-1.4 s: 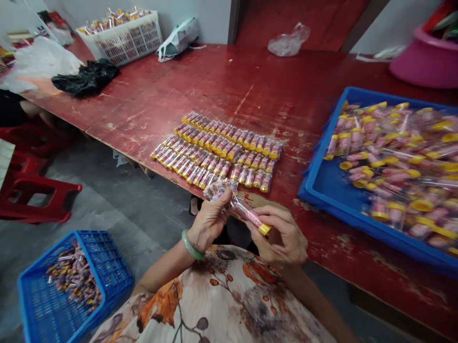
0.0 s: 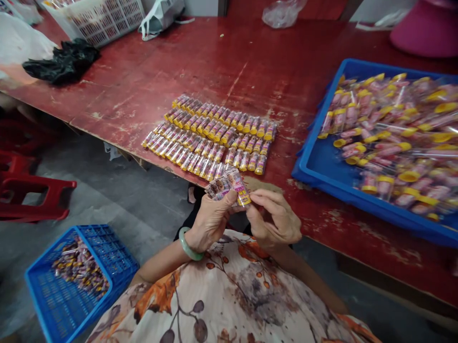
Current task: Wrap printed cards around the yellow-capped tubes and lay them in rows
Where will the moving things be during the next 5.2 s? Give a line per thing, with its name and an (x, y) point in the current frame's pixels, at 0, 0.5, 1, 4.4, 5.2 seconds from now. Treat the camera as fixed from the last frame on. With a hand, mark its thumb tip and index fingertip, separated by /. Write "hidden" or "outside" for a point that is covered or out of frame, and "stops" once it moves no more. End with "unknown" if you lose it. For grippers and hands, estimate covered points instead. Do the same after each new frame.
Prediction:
bunch of printed cards: (218, 188) (219, 188) (221, 189) (244, 170) (241, 170)
yellow-capped pink tube: hidden hidden hidden (337, 165) (274, 198)
left hand: (239, 190)/(235, 182) (239, 192)/(237, 185) (240, 193)/(238, 182) (260, 169)/(253, 165) (256, 167)/(250, 163)
right hand: (249, 203)/(252, 196) (250, 205)/(250, 200) (253, 207)/(247, 204) (335, 145)/(351, 157) (279, 202)/(287, 197)

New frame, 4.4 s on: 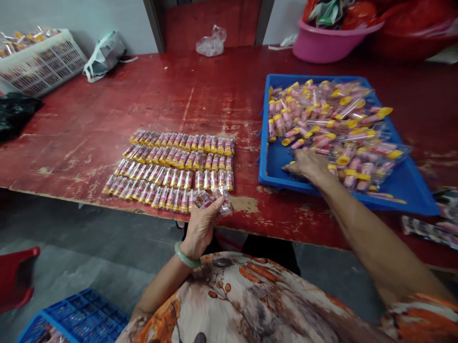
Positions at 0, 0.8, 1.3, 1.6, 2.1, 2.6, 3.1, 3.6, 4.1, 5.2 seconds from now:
bunch of printed cards: (212, 200) (209, 202) (200, 205) (203, 205) (201, 202) (202, 203) (200, 206) (208, 215) (208, 215) (193, 199)
yellow-capped pink tube: (292, 167) (244, 227) (245, 225) (242, 225) (234, 220) (233, 223) (224, 214) (228, 216) (227, 216) (220, 144)
left hand: (225, 197)/(219, 191) (220, 197)/(215, 191) (212, 199)/(210, 196) (212, 197)/(214, 196) (214, 196)/(212, 200) (215, 198)/(215, 197) (216, 206)/(216, 201) (227, 219)/(229, 218) (228, 221)/(229, 215) (199, 196)/(203, 196)
right hand: (284, 149)/(299, 158) (250, 230)/(255, 223) (251, 232)/(257, 223) (248, 231)/(255, 223) (235, 231)/(243, 228) (234, 232)/(241, 232) (240, 232)/(234, 219) (242, 229)/(235, 225) (238, 228)/(231, 225) (215, 142)/(218, 143)

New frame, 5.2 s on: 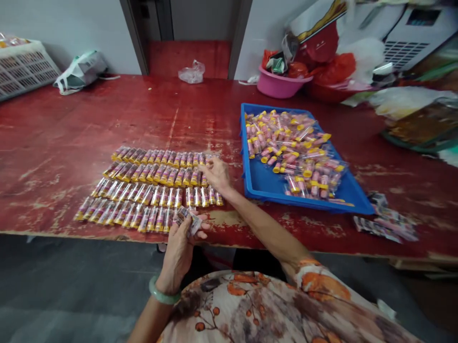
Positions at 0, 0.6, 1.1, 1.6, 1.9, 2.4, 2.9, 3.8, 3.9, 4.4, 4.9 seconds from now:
bunch of printed cards: (188, 219) (203, 218) (195, 225) (183, 229) (187, 228) (193, 233) (194, 236) (215, 249) (214, 249) (216, 250) (217, 253)
yellow-capped pink tube: (250, 149) (254, 152) (243, 181) (223, 232) (239, 237) (238, 249) (229, 249) (233, 244) (233, 243) (237, 249) (237, 249)
left hand: (194, 215)/(198, 214) (214, 215)/(210, 211) (216, 228)/(204, 206) (198, 227)/(191, 220) (203, 225)/(195, 219) (210, 230)/(202, 222) (214, 235)/(208, 227) (242, 259)/(232, 239) (242, 262)/(233, 241) (243, 265)/(237, 247) (247, 268)/(237, 247)
right hand: (205, 160)/(207, 161) (256, 143)/(258, 145) unknown

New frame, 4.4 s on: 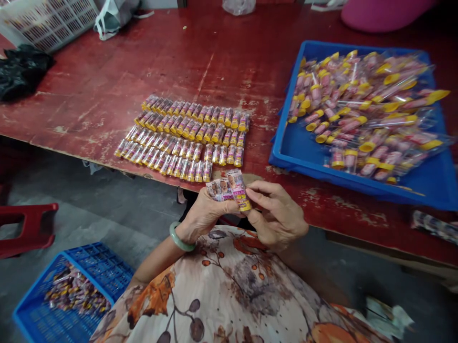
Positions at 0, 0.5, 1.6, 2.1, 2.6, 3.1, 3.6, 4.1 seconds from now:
bunch of printed cards: (220, 190) (220, 192) (216, 173) (202, 165) (210, 172) (203, 171) (209, 168) (209, 172)
yellow-capped pink tube: (240, 191) (239, 191) (235, 168) (244, 117) hidden hidden hidden hidden
yellow-capped pink tube: hidden hidden hidden hidden hidden (318, 121) (250, 186) (247, 198)
left hand: (242, 203)/(241, 193) (244, 206)/(241, 192) (232, 170)/(235, 175) (204, 158)/(209, 162) (222, 169)/(221, 165) (214, 167)/(211, 166) (219, 165)/(214, 166) (218, 167)/(215, 164)
right hand: (252, 206)/(248, 193) (251, 206)/(243, 195) (236, 167)/(242, 157) (235, 118)/(239, 119) (299, 125)/(296, 124) (306, 126)/(317, 111) (247, 194)/(248, 167) (246, 202)/(251, 193)

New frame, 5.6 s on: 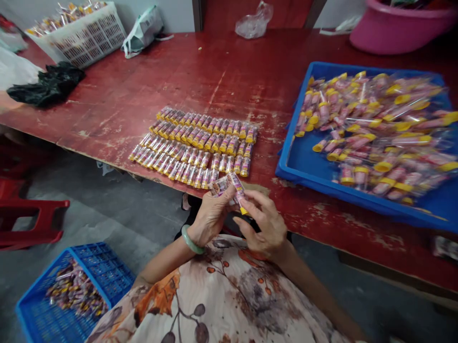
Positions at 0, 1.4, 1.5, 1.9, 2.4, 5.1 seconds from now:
bunch of printed cards: (221, 186) (229, 196) (229, 194) (227, 192) (222, 185) (202, 199)
yellow-capped pink tube: (239, 194) (249, 197) (248, 196) (245, 192) (244, 182) hidden
left hand: (238, 186)/(236, 185) (250, 202)/(251, 196) (249, 201)/(250, 197) (244, 195)/(248, 195) (236, 183)/(239, 185) (211, 204)/(211, 210)
right hand: (239, 219)/(241, 204) (260, 212)/(255, 212) (259, 212)/(255, 211) (250, 212)/(252, 203) (244, 174)/(250, 167) (246, 208)/(243, 201)

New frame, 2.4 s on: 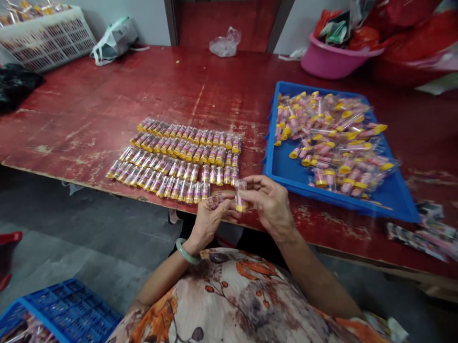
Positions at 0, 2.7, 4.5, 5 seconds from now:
bunch of printed cards: (218, 200) (202, 222) (192, 209) (193, 212)
left hand: (233, 198)/(234, 198) (214, 227)/(212, 231) (184, 214)/(196, 204) (191, 219)/(196, 207)
right hand: (240, 188)/(244, 180) (249, 226)/(244, 218) unknown

